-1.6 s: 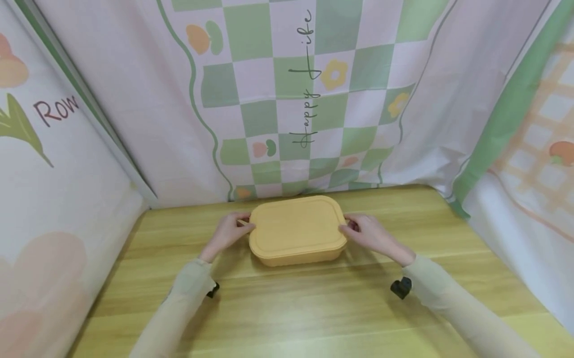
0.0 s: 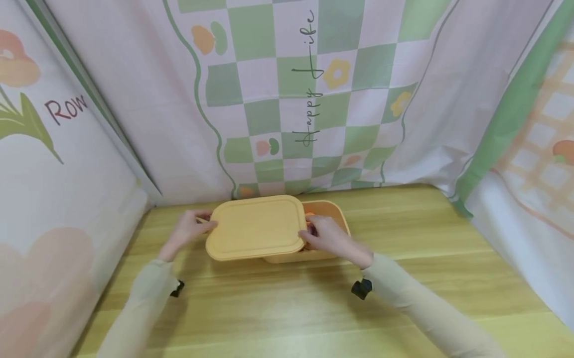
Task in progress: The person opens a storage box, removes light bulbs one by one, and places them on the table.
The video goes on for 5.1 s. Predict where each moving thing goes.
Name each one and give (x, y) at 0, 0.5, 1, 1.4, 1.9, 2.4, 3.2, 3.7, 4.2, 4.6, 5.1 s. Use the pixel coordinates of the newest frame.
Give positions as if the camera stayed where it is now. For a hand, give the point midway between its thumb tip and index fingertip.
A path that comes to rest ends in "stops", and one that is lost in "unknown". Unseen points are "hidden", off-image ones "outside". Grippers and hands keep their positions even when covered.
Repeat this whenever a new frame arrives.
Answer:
yellow plastic box lid: (257, 227) (235, 234) (214, 239) (201, 241) (189, 241) (187, 244) (186, 245) stops
left hand: (226, 217) (205, 223) (186, 228) (170, 232) (157, 233) (158, 239) (160, 240) (165, 239) (165, 239) (164, 242) (179, 220)
right hand: (315, 233) (294, 238) (275, 244) (262, 246) (247, 249) (241, 256) (239, 256) (241, 254) (242, 256) (239, 256) (235, 241)

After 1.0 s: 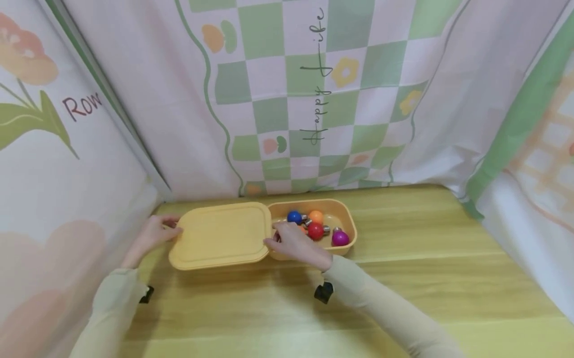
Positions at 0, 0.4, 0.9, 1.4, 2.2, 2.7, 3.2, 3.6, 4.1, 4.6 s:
yellow plastic box lid: (222, 235) (209, 236) (197, 236) (195, 240) (195, 241) stops
left hand: (194, 224) (179, 227) (167, 228) (167, 234) (169, 236) (174, 235) (174, 235) (173, 237) (188, 216) (222, 208)
right hand: (282, 241) (268, 243) (254, 246) (248, 252) (246, 252) (248, 251) (249, 253) (246, 253) (242, 238) (260, 224)

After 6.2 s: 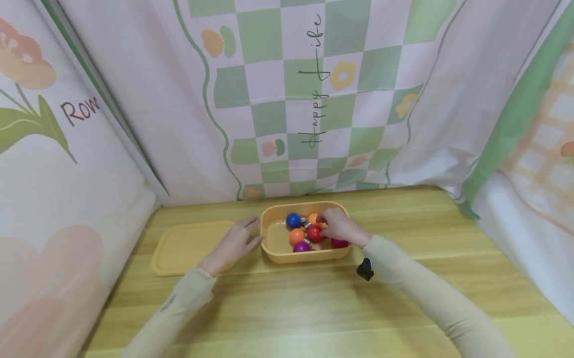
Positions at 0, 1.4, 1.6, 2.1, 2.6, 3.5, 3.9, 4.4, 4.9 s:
red light bulb: (315, 234) (316, 234) (317, 233) (317, 227) (323, 215) (351, 201) (361, 203) (364, 207) (366, 212)
right hand: (330, 228) (328, 234) (328, 234) (327, 231) (333, 218) (361, 203) (372, 204) (377, 210) (378, 215)

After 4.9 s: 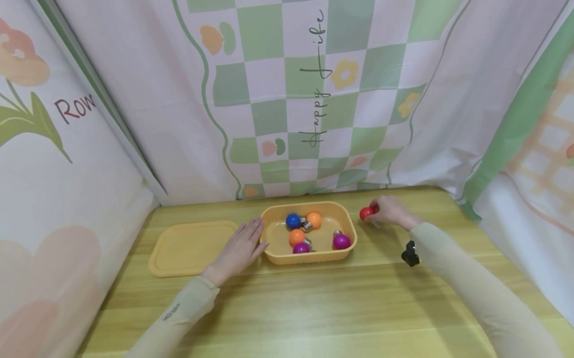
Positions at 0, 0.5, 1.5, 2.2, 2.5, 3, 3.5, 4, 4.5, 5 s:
right hand: (380, 215) (379, 217) (380, 216) (382, 213) (384, 213) (384, 211) (382, 206) (365, 202) (345, 207) (330, 211)

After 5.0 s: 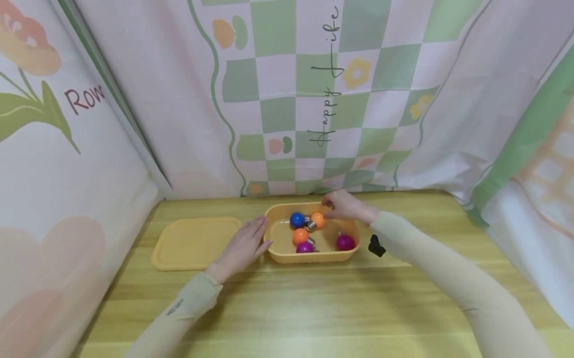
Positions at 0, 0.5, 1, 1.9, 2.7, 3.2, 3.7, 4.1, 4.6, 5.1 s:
orange light bulb: (317, 220) (317, 218) (317, 218) (320, 226) (333, 219) (343, 212) (358, 206) (368, 204) (386, 205) (394, 207)
right hand: (335, 211) (329, 215) (330, 221) (334, 227) (344, 223) (354, 214) (368, 207) (379, 205) (396, 206) (404, 207)

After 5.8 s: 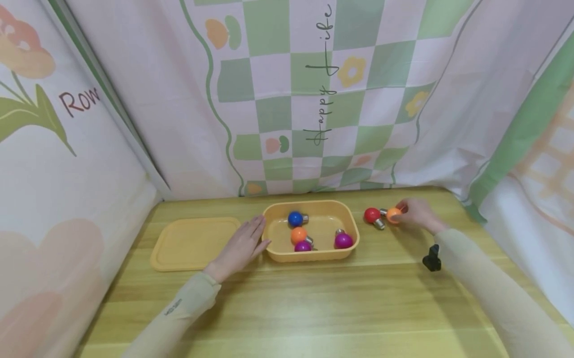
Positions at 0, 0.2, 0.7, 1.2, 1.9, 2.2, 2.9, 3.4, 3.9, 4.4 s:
right hand: (405, 214) (405, 216) (406, 215) (408, 215) (401, 208) (388, 205) (356, 207) (337, 213) (322, 223) (312, 227)

